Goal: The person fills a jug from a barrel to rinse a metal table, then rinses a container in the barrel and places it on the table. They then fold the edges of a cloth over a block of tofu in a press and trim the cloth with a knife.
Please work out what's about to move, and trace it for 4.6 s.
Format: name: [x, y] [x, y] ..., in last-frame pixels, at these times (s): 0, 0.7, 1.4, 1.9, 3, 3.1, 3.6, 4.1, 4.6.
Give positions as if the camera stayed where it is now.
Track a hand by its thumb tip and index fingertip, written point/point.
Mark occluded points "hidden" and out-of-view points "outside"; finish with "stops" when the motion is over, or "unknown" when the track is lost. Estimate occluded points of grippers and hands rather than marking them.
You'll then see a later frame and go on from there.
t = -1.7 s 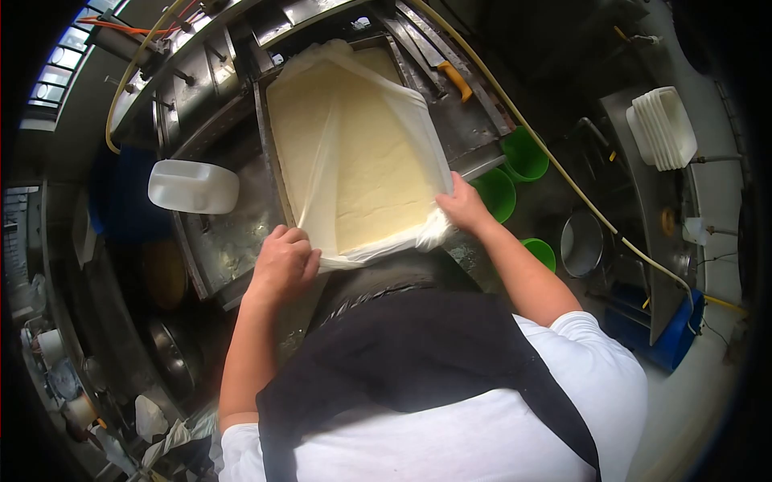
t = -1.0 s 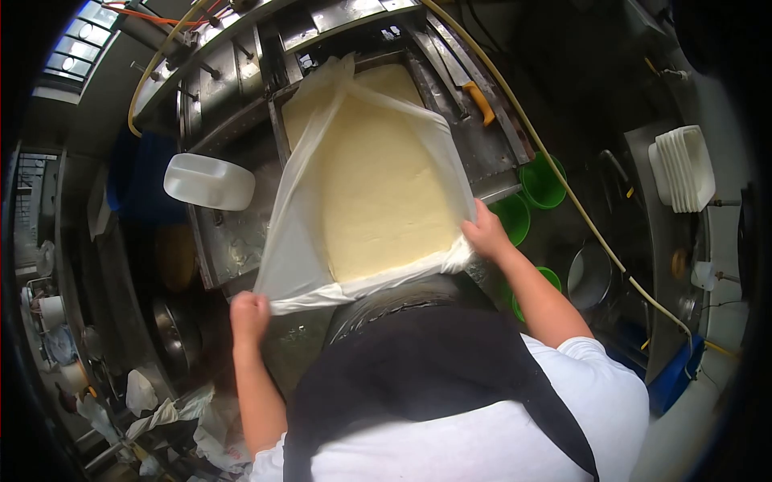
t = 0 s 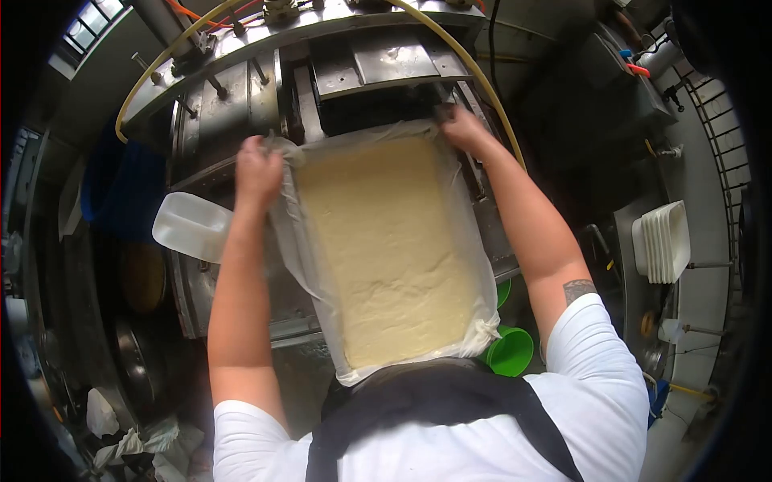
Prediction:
white cheesecloth: [384, 241] [390, 246] [389, 255] [398, 258] [402, 254] [402, 256] stops
left hand: [271, 148]/[258, 138] [291, 165]/[284, 167] [291, 234]/[283, 237] [301, 260]/[293, 275] [325, 310]/[307, 307] [364, 341]/[348, 325] [375, 362]/[378, 359] [375, 365]/[376, 363] [386, 364]/[384, 356]
right hand: [438, 114]/[445, 104] [436, 125]/[442, 115] [471, 188]/[471, 184] [484, 194]/[491, 204] [480, 261]/[490, 237] [474, 295]/[478, 268] [467, 334]/[467, 327] [464, 343]/[467, 339] [465, 345]/[468, 341]

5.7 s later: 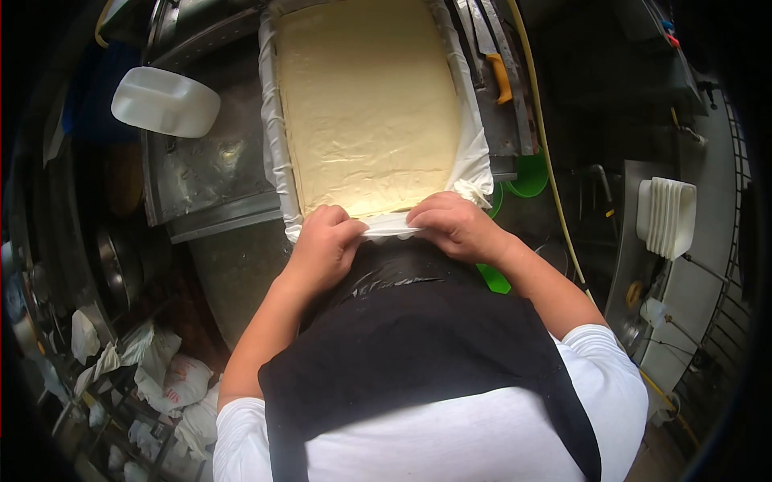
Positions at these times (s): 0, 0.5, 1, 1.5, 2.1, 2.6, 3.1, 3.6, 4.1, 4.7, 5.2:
white cheesecloth: [369, 111] [370, 112] [372, 113] [380, 114] [387, 114] [391, 116] [385, 114] [385, 112] [391, 115] [381, 101] [374, 108]
left hand: [357, 236]/[363, 227] [359, 251]/[364, 241] [435, 224]/[432, 197] [456, 231]/[461, 221] [451, 215]/[450, 212] [447, 225]/[448, 222] [443, 228]/[443, 225] [468, 218]/[464, 206] [474, 230]/[478, 225] [397, 158]/[389, 130] [296, 101]/[256, 95]
right hand: [423, 230]/[416, 223] [422, 235]/[420, 227] [487, 178]/[491, 165] [542, 176]/[538, 169] [511, 202]/[514, 194] [551, 225]/[554, 227] [485, 207]/[496, 217] [499, 198]/[502, 207] [517, 191]/[514, 195] [487, 136]/[493, 134] [494, 116]/[495, 120]

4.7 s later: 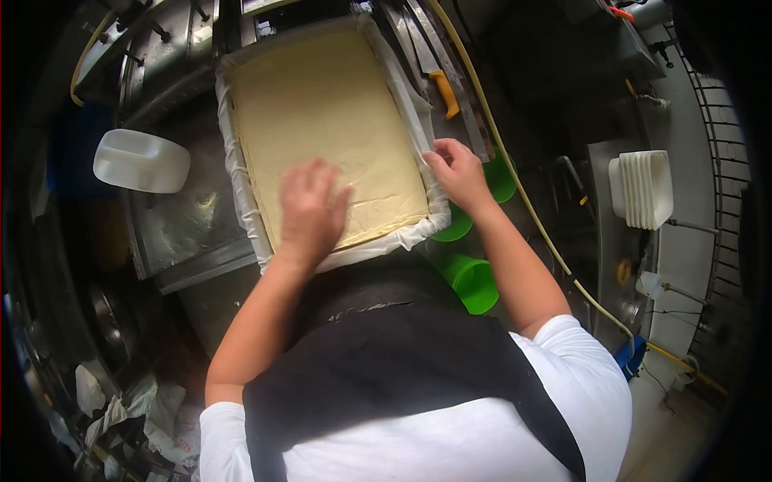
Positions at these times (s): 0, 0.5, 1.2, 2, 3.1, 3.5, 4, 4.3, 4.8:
white cheesecloth: [329, 139] [322, 147] [321, 142] [319, 141] [321, 137] [315, 133] [317, 135] [314, 134] [324, 136]
left hand: [345, 191]/[333, 166] [253, 151]/[218, 149] [242, 155]/[229, 155] [240, 156]/[228, 156] [240, 156]/[228, 154] [240, 156]/[229, 154] [240, 156]/[228, 155] [244, 158]/[229, 155] [261, 161]/[246, 155]
right hand: [431, 153]/[438, 150] [437, 132]/[439, 135] [415, 89]/[420, 90] [380, 37]/[388, 39] [375, 4]/[380, 2] [353, 6]/outside [337, 7]/outside [287, 30]/[294, 23] [304, 20]/[307, 17]

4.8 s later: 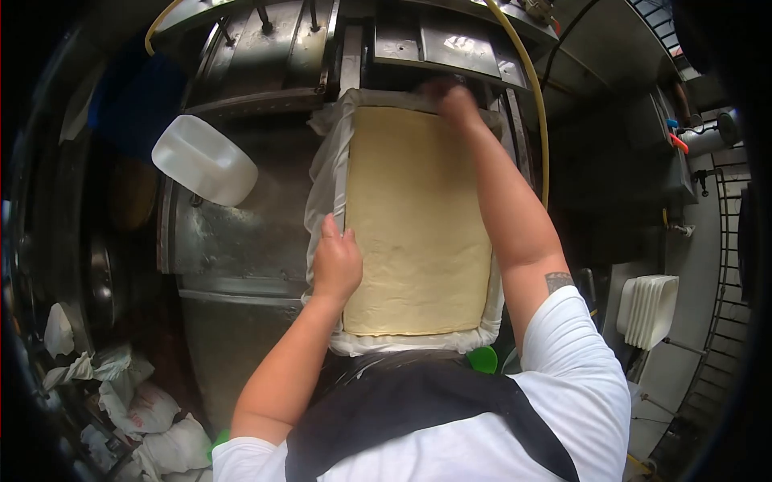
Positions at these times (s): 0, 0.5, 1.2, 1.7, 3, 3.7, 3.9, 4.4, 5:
white cheesecloth: [413, 222] [414, 224] [423, 228] [429, 229] [441, 238] [434, 243] [434, 245] [422, 238] [428, 238]
long knife with yellow handle: [515, 174] [515, 174] [515, 174] [515, 174] [508, 193] [449, 296] [404, 276] [541, 260] [413, 284]
left hand: [348, 228]/[331, 212] [352, 226]/[333, 211] [352, 98]/[338, 105] [353, 157]/[338, 173] [352, 199]/[339, 202] [337, 171]/[327, 179] [342, 171]/[329, 181] [265, 233]/[258, 242] [349, 176]/[334, 171]
right hand: [424, 86]/[425, 82] [385, 81]/[387, 72] [498, 201]/[518, 179] [499, 201]/[517, 181] [511, 207]/[522, 193] [459, 329]/[466, 303] [414, 309]/[419, 276] [534, 278]/[549, 251] [422, 315]/[428, 272]

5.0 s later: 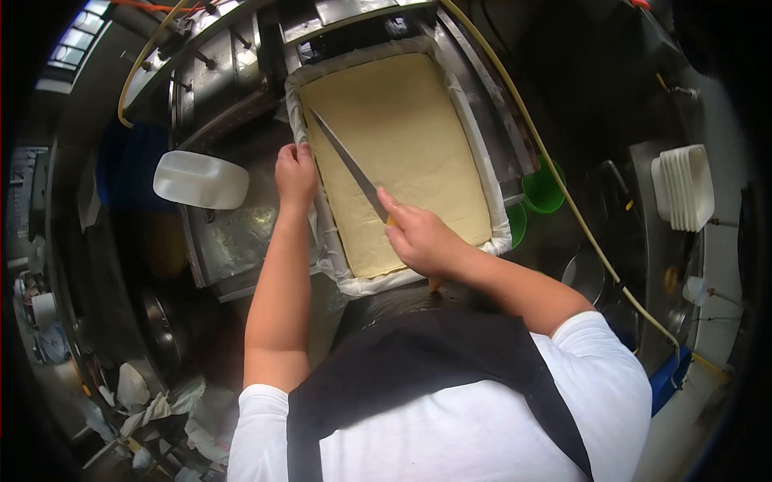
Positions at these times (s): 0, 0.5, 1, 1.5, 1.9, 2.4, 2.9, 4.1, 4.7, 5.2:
long knife with yellow handle: [376, 202] [358, 225] [348, 241] [349, 243] [348, 242] [350, 243] [346, 240] [341, 227] [345, 240] [350, 244]
left hand: [303, 140]/[295, 143] [295, 128]/[290, 140] [294, 126]/[289, 138] [294, 126]/[289, 138] [294, 126]/[289, 138] [289, 127]/[285, 137] stops
right hand: [392, 226]/[383, 185] [371, 251]/[367, 209] [356, 278]/[358, 230] [359, 280]/[357, 232] [358, 280]/[357, 233] [359, 280]/[360, 234] [359, 278]/[357, 232] [353, 259]/[351, 215] [358, 277]/[355, 233] [364, 282]/[360, 236]

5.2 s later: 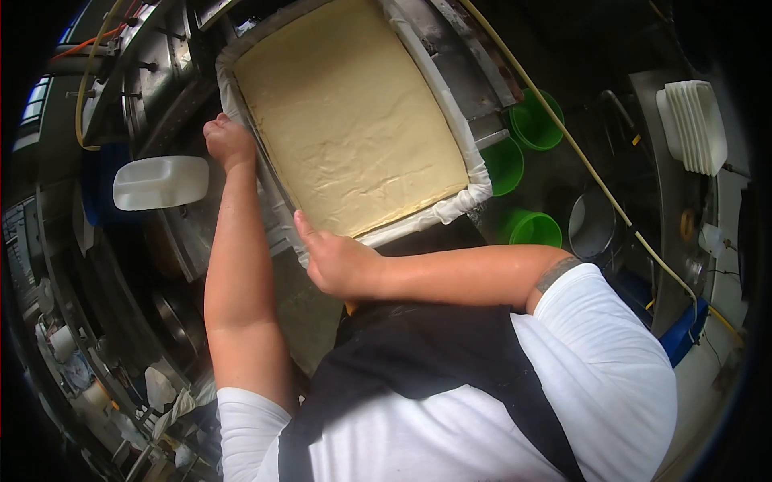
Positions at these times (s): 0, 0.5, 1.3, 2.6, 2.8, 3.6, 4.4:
white cheesecloth: [350, 118] [348, 117] hidden [343, 120] [345, 120] [322, 126] [328, 124]
long knife with yellow handle: [294, 218] [292, 208] [291, 207] [355, 170] [479, 91] hidden hidden
right hand: [316, 257]/[304, 207] [313, 246]/[301, 199] [309, 245]/[301, 196] [395, 213]/[372, 144] [484, 114]/[481, 70] [449, 89]/[456, 76] [440, 117]/[443, 96]

